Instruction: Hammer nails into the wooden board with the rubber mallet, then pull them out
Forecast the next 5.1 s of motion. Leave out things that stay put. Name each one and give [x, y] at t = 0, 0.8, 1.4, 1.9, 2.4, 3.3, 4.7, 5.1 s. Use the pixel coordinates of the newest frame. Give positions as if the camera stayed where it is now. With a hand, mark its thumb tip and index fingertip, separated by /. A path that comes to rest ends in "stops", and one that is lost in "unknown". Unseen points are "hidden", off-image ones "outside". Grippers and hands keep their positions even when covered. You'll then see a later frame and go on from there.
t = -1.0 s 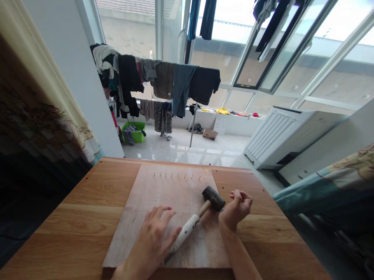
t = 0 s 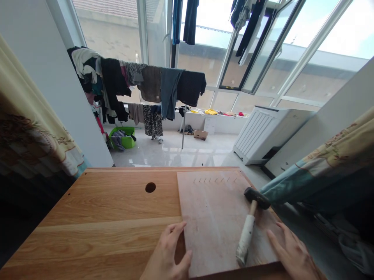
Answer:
pale wooden board: [222, 218] [215, 219] [188, 223] [165, 226] stops
steel nail: [200, 181] [200, 181] [200, 181] [200, 181] [200, 181] hidden [145, 182] [132, 177]
steel nail: [228, 180] [228, 180] [228, 180] [228, 180] [228, 180] [228, 180] [228, 180] [174, 185]
steel nail: [235, 180] [235, 180] [235, 180] [235, 180] [235, 180] [185, 185] hidden hidden
left hand: [185, 250]/[188, 223] [175, 249]/[182, 233] unknown
right hand: [270, 230]/[274, 223] [275, 251]/[268, 236] unknown

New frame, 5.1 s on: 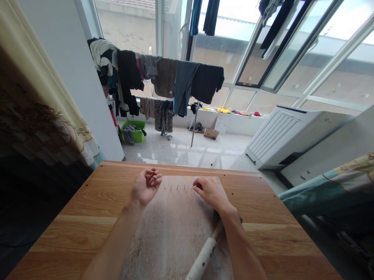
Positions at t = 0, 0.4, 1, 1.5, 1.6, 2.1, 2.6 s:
left hand: [156, 174]/[152, 170] [159, 172]/[156, 170] [161, 171]/[155, 164] [157, 172]/[157, 166] [161, 173]/[160, 170] [166, 173]/[168, 175] [174, 188]/[172, 187]
right hand: [195, 186]/[193, 190] [194, 185]/[191, 190] [186, 185]/[184, 188] [185, 184]/[183, 187] stops

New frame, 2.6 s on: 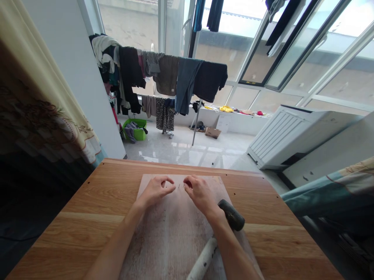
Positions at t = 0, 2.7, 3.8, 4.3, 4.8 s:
bunch of steel nails: hidden [170, 189] [174, 192] [168, 197] [162, 203]
left hand: [175, 187]/[174, 186] [173, 177]/[174, 176] [176, 178]/[176, 179] [187, 191]/[182, 196] [160, 203]/[164, 202]
right hand: [185, 184]/[183, 186] [175, 185]/[169, 179] [186, 177]/[188, 171] [196, 172]/[198, 168] [197, 173]/[197, 169]

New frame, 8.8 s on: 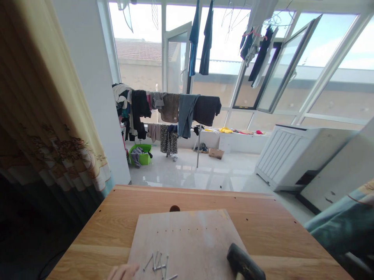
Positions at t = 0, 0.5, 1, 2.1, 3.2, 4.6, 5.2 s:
black rubber mallet with white grip: [243, 268] [243, 268] [214, 263] [204, 256] [197, 251] [176, 258] [174, 260]
steel nail: [148, 262] [148, 262] [148, 262] [148, 262] [153, 232] [152, 233] [151, 234]

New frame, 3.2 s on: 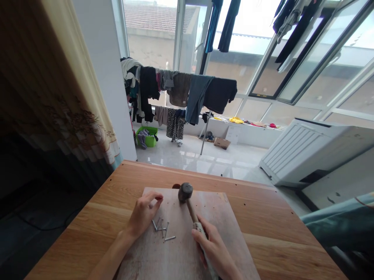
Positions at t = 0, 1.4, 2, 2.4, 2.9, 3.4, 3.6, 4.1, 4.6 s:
black rubber mallet with white grip: [195, 220] [177, 229] [175, 230] [183, 223] [185, 221] [184, 222] [185, 221] stops
steel nail: hidden hidden hidden hidden hidden [152, 237] [151, 237] [169, 192] [164, 201]
left hand: [160, 199]/[163, 200] [159, 202]/[163, 195] [159, 203]/[163, 196] [155, 215]/[148, 219] [149, 225]/[156, 224] [141, 237]/[149, 239] [142, 240]/[149, 242] [166, 196]/[170, 198] [163, 202]/[166, 204]
right hand: [190, 227]/[189, 215] [172, 236]/[170, 217] [169, 240]/[168, 219] [178, 230]/[176, 213] [180, 228]/[179, 212] stops

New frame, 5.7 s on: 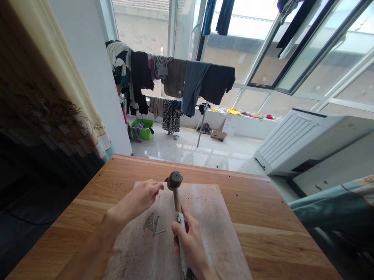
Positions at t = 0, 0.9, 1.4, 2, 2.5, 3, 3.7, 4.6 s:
black rubber mallet with white grip: [179, 212] [179, 211] [178, 212] [177, 218] [174, 223] [173, 225] [182, 217] [186, 215]
steel nail: [160, 187] [161, 188] [158, 194] [157, 195] [156, 194] [156, 195] [161, 197] hidden
left hand: [154, 192]/[164, 193] [155, 193]/[163, 194] [159, 195]/[162, 188] [158, 196]/[162, 189] [157, 196]/[162, 188] [157, 196]/[162, 188] [148, 228]/[159, 229] [165, 189]/[168, 188]
right hand: [171, 221]/[170, 205] [172, 221]/[171, 205] [171, 216]/[169, 208] [172, 225]/[170, 210] [168, 230]/[166, 215] [166, 233]/[164, 218] [178, 223]/[175, 208] [182, 220]/[177, 209]

